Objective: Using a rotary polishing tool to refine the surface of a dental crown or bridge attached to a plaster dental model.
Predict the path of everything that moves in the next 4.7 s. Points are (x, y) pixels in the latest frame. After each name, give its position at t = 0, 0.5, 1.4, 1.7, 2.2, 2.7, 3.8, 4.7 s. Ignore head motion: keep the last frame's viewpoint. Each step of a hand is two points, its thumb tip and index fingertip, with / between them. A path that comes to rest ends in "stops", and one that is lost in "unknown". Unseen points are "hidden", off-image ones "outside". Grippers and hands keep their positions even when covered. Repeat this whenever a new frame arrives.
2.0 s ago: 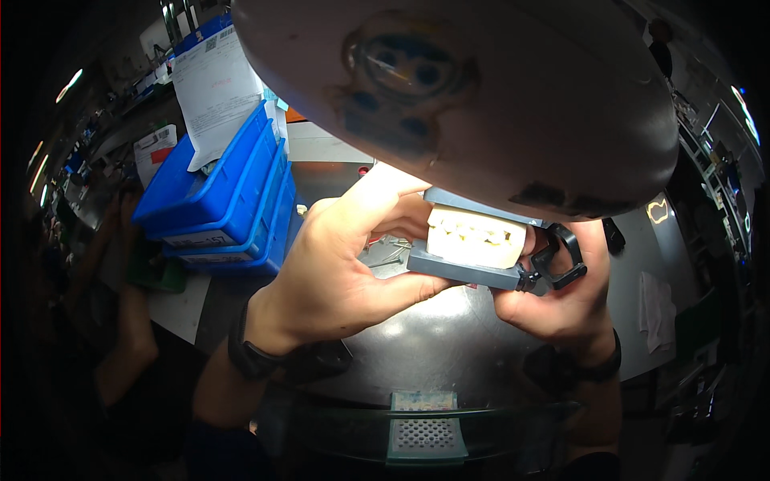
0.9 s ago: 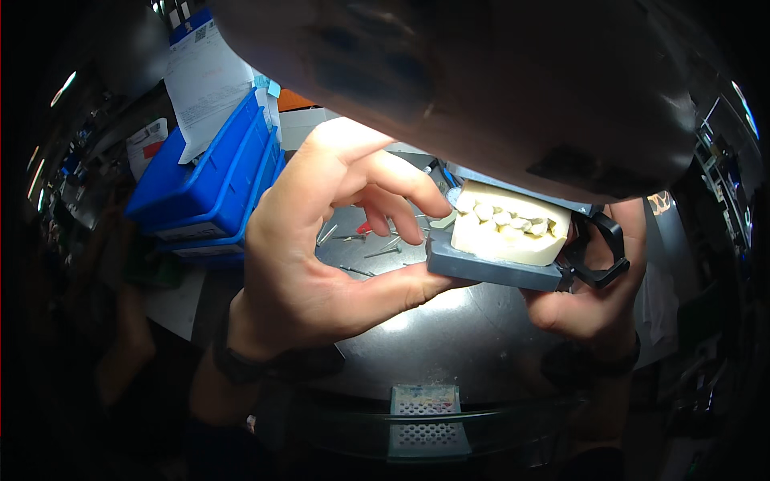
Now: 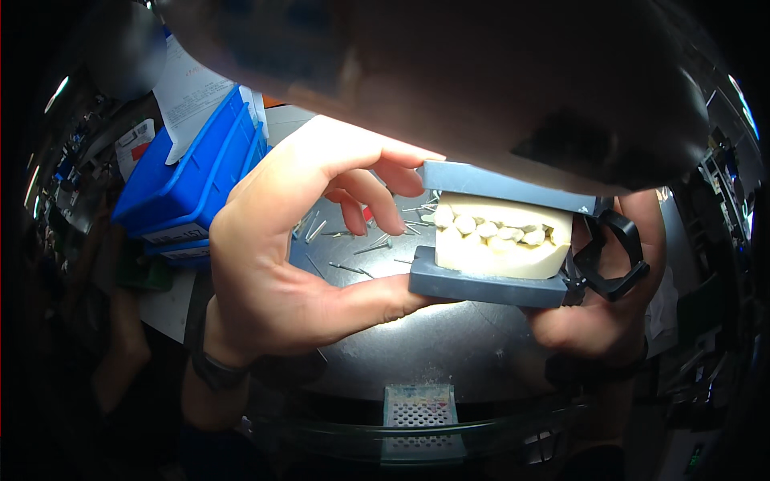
hinged articulator with plaster dental model: (515, 238) (507, 224) (478, 263) (485, 259) (477, 252) (464, 248) (522, 298) (382, 325)
left hand: (416, 288)/(404, 178) (425, 277)/(404, 159) (430, 306)/(421, 176) (433, 301)/(423, 174) (422, 284)/(394, 171) (402, 289)/(401, 171) (389, 334)/(439, 278) (337, 315)/(326, 281)
right hand: (520, 315)/(559, 181) (518, 282)/(568, 178) (468, 298)/(559, 208) (471, 300)/(565, 200) (480, 280)/(563, 210) (473, 279)/(530, 188) (472, 312)/(544, 223) (448, 332)/(446, 288)

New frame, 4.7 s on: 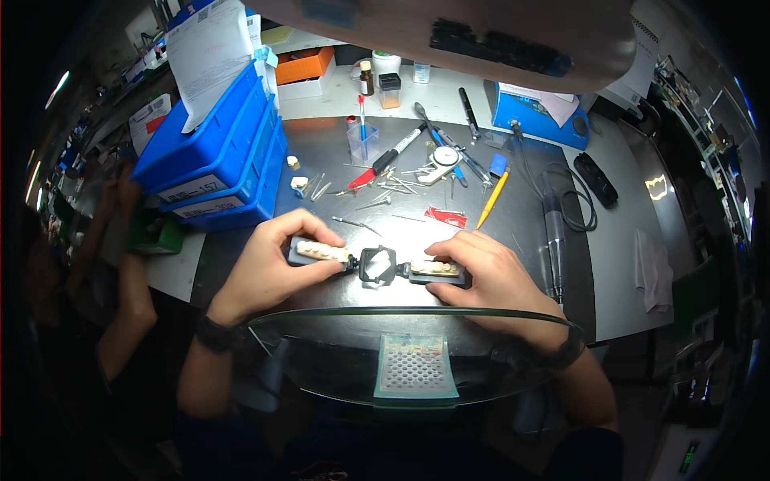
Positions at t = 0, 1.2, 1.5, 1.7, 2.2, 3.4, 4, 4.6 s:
hinged articulator with plaster dental model: (378, 265) (383, 291) stops
gray rotary handpiece: (555, 240) (461, 126) (515, 105) (564, 120) (558, 121) (538, 137) (536, 135) (488, 157)
green polishing wheel bur: hidden hidden hidden hidden hidden (426, 144) (438, 149) (438, 182)
left hand: (338, 266)/(328, 234) (460, 159)/(442, 160) (433, 169)/(429, 159) (405, 185)/(401, 166) (390, 169)/(386, 167) (408, 132)/(420, 140) (429, 136)/(430, 168) (453, 184)/(453, 171)
right hand: (441, 287)/(440, 243) (509, 95)/(496, 93) (563, 63)/(553, 71) (604, 67)/(600, 91) (604, 62)/(599, 99) (603, 107)/(590, 136) (604, 100)/(595, 125) (543, 95)/(507, 94)

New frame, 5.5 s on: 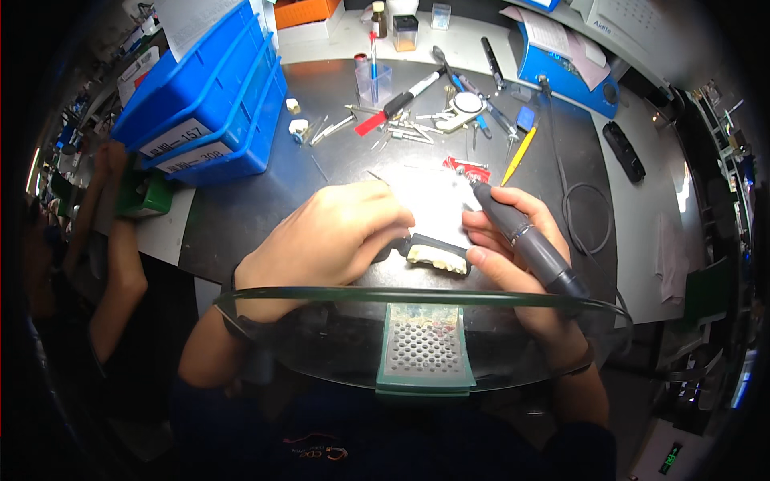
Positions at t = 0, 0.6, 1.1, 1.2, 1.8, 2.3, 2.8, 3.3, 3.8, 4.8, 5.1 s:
hinged articulator with plaster dental model: (409, 249) (384, 235) (383, 234) (382, 237) (372, 238) (367, 247) (370, 241) (364, 231) stops
gray rotary handpiece: (527, 243) (514, 262) (511, 258) (511, 259) (512, 272) (511, 272) (511, 271) (563, 261) (545, 296) stops
green polishing wheel bur: (461, 172) (442, 187) (439, 187) (439, 187) (433, 194) (432, 196) (428, 195) (472, 214) (466, 258) (460, 287) (460, 287)
small ivory dental crown: (440, 263) (443, 253) (439, 251) (439, 254) (439, 258) (434, 266) (438, 259) (439, 269) (451, 290) (447, 296) (446, 296)
left hand: (400, 236)/(402, 224) (436, 263)/(436, 244) (438, 266)/(434, 244) (436, 269)/(434, 246) (422, 275)/(425, 245) (418, 280)/(421, 255) (431, 273)/(435, 253) (427, 285)/(442, 257) (446, 309)/(444, 286) stops
right hand: (483, 251)/(495, 195) (472, 267)/(474, 217) (470, 266)/(471, 215) (470, 268)/(470, 216) (465, 278)/(468, 226) (463, 282)/(467, 228) (466, 273)/(466, 227) (534, 253)/(525, 222) (529, 304)/(501, 262) (527, 297)/(496, 277) (527, 299)/(493, 280)

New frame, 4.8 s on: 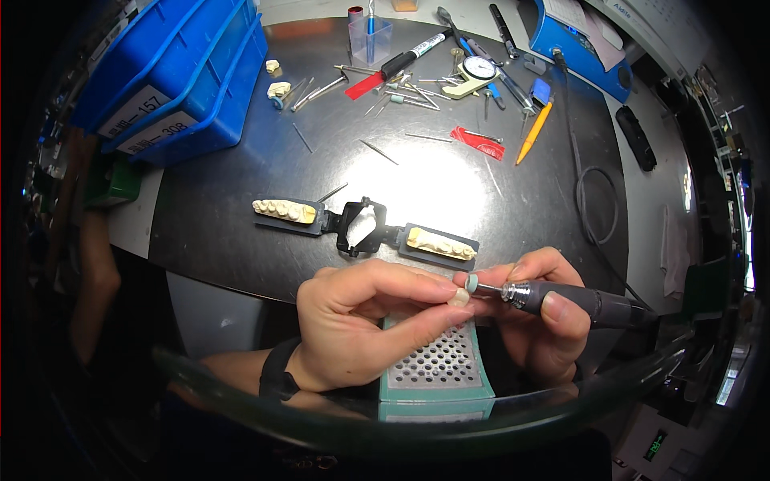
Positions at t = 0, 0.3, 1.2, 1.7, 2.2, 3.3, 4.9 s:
green polishing wheel bur: (473, 284) (472, 283) (472, 284) (472, 285) (472, 302) stops
left hand: (454, 317)/(452, 288) (454, 315)/(451, 288) (452, 315)/(455, 287) (455, 321)/(443, 296) (452, 320)/(447, 294) (454, 328)/(450, 304) (458, 328)/(448, 308)

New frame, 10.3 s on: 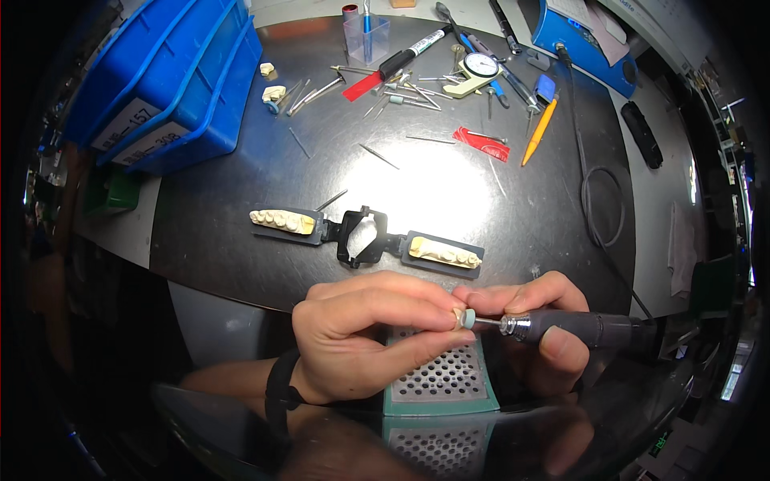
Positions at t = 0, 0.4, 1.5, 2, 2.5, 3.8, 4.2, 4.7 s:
gray rotary handpiece: (575, 329) (572, 333) (579, 319) (561, 308) (576, 314) (580, 320) (574, 324) (577, 327)
green polishing wheel bur: (469, 319) (465, 319) (503, 288) (472, 287) (471, 296) (477, 301) (470, 306) (469, 315)
small ivory dental crown: (458, 317) (455, 316) (483, 309) (458, 296) (459, 301) (462, 313) stops
left hand: (456, 339)/(447, 322) (455, 338)/(446, 322) (476, 328)/(473, 296) (455, 320)/(451, 289) (456, 319)/(448, 297) (459, 333)/(453, 316) (459, 335)/(450, 317) (456, 330)/(451, 310)
right hand: (550, 340)/(507, 307) (545, 340)/(501, 310) (558, 299)/(532, 281) (546, 306)/(502, 281) (550, 306)/(505, 287) (564, 321)/(511, 293) (551, 327)/(504, 300) (553, 329)/(504, 302)

